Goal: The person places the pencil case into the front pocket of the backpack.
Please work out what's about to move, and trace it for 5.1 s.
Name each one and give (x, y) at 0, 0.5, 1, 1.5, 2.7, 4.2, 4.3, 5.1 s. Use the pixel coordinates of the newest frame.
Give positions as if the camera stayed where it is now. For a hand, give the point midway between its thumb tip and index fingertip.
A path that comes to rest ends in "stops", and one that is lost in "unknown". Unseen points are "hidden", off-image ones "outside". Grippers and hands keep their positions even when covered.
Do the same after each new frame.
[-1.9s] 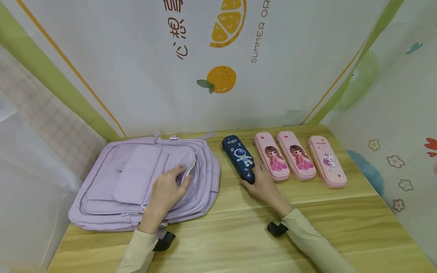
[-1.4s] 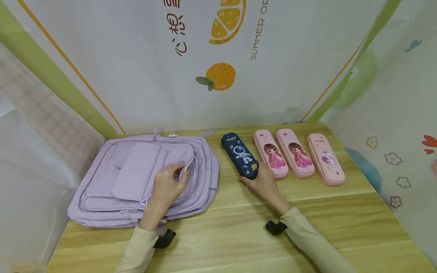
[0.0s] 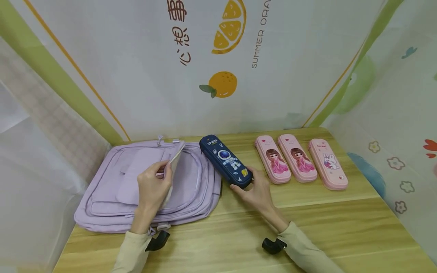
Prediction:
navy astronaut pencil case: (226, 161) (206, 173) (198, 177) (183, 186) (172, 185) stops
left hand: (165, 163) (159, 160) (152, 156) (150, 156) (150, 158) (142, 159) (142, 159) (137, 161)
right hand: (235, 177) (220, 186) (213, 188) (200, 190) (180, 187) (196, 174) (202, 171) (249, 158)

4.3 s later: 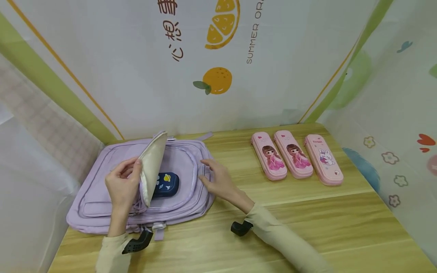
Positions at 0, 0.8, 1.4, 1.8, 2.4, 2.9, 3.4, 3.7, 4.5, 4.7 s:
pink princess pencil case: (269, 155) (269, 155) (268, 155) (269, 155) (269, 154) (259, 149) (242, 146) (231, 148) (205, 158) (198, 163)
left hand: (135, 159) (130, 162) (126, 163) (126, 164) (126, 165) stops
right hand: (197, 170) (245, 155) (269, 162) (271, 165) (273, 168) (264, 163) (249, 160) (240, 162) (219, 168) (213, 170)

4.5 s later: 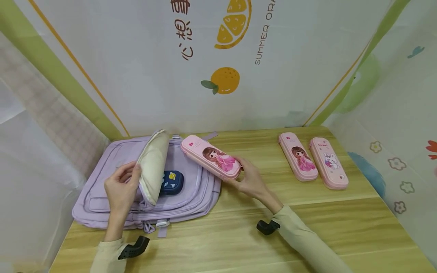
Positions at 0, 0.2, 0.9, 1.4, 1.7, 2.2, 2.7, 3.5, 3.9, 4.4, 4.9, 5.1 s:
pink princess pencil case: (211, 158) (204, 162) (191, 160) (182, 157) (179, 157) (176, 158) (173, 159) (180, 160) stops
right hand: (224, 168) (219, 170) (209, 161) (200, 158) (198, 157) (192, 159) (185, 160) (211, 155) (231, 155) (255, 153) (276, 153) (284, 154)

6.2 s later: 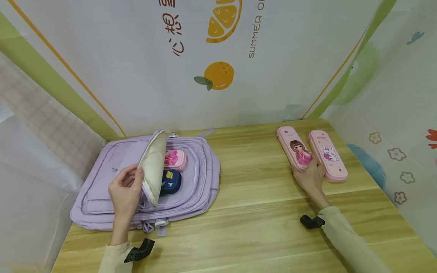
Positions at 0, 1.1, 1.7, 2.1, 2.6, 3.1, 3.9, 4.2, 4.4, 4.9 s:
pink princess pencil case: (295, 149) (257, 145) (219, 158) (203, 169) (197, 172) (190, 171) (174, 172) (172, 172) (170, 172) (166, 173)
left hand: (136, 167) (137, 167) (137, 167) (138, 166) (136, 160) (136, 155) stops
right hand: (300, 161) (267, 157) (235, 166) (221, 175) (220, 173) (213, 170) (199, 171) (194, 173) (189, 175) (179, 175)

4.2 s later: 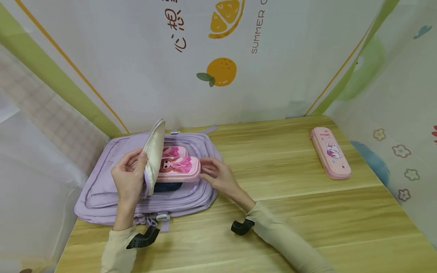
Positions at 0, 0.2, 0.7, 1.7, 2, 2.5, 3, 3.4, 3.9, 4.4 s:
left hand: (141, 151) (140, 151) (140, 152) (138, 158) stops
right hand: (196, 170) (191, 172) (182, 172) (216, 156) (232, 153) (264, 149) (302, 147) (329, 156) (334, 165) (336, 164)

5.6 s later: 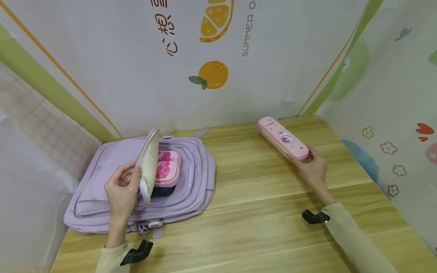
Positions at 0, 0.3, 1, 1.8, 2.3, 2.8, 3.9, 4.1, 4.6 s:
pink bunny pencil case: (283, 140) (273, 139) (239, 138) (204, 150) (196, 150) (187, 148) (176, 149) (173, 150) (171, 153)
left hand: (134, 165) (134, 165) (134, 166) (135, 164) (136, 161) (138, 160) (144, 161) (145, 163) (150, 165)
right hand: (294, 151) (286, 149) (255, 147) (225, 153) (217, 151) (206, 149) (199, 150) (194, 152) (178, 158)

